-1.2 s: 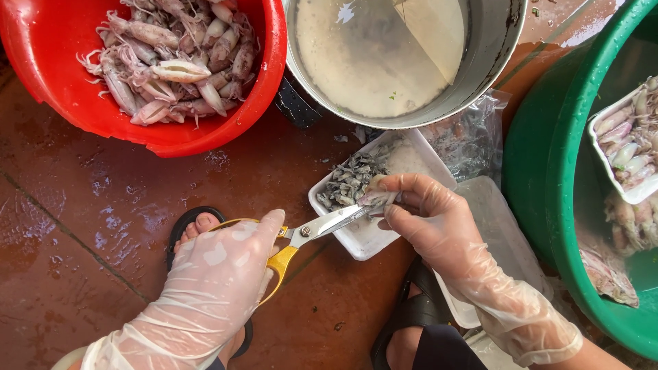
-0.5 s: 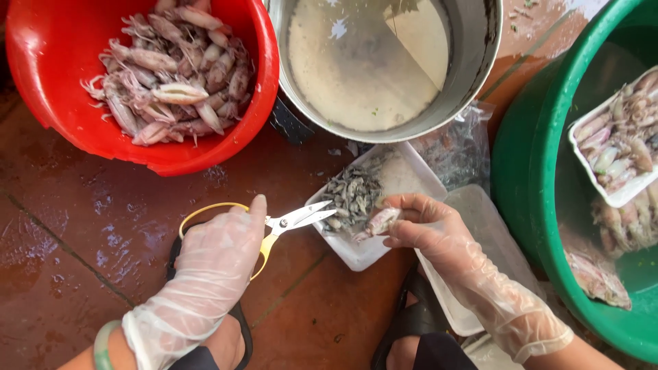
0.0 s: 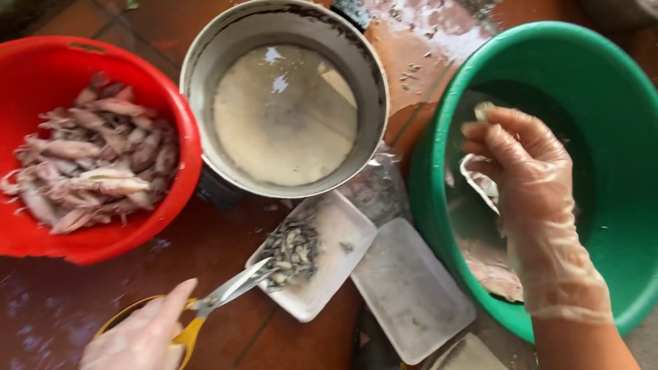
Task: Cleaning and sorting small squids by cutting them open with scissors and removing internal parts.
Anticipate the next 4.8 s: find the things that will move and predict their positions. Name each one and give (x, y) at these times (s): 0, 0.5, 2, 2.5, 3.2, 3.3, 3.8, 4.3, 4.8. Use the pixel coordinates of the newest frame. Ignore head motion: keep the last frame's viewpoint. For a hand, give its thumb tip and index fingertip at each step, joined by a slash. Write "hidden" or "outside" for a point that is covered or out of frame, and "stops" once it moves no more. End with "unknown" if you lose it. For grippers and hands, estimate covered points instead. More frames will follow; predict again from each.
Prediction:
yellow-handled scissors: (204, 306) (214, 309) (259, 308) (245, 328) (246, 309) (247, 307) (246, 301) (259, 312) (230, 284)
small pale squid: hidden hidden (327, 268) (310, 273) (309, 264) (309, 263) (307, 262) (312, 271) (322, 256)
left hand: (176, 343)/(190, 279) (183, 349)/(201, 285) (231, 327)/(259, 285) outside/(241, 362) (200, 352)/(221, 298) (199, 357)/(222, 297) (200, 350)/(222, 282) (226, 345)/(259, 317) (212, 317)/(210, 280)
right hand: (476, 138)/(469, 123) (439, 173)/(444, 166) (333, 281)/(319, 254) (313, 282)/(300, 265) (332, 269)/(304, 254) (331, 268)/(304, 252) (321, 269)/(302, 249) (322, 279)/(307, 261) (329, 263)/(312, 244)

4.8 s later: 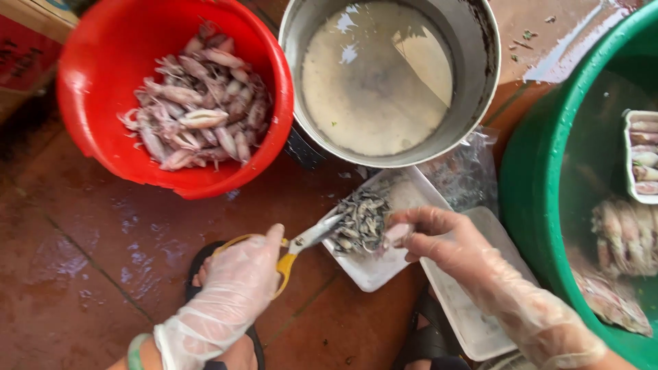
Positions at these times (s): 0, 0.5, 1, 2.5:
yellow-handled scissors: (294, 246) (272, 254) (276, 251) (328, 261)
small pale squid: (395, 235) (611, 156) (562, 178) hidden
left hand: (276, 272)/(277, 238) (262, 275)/(265, 228) (266, 267)/(273, 225) (299, 275)/(327, 243)
right hand: (403, 245)/(385, 221) (610, 163)/(603, 154) (551, 197)/(555, 196) (418, 245)/(403, 222)

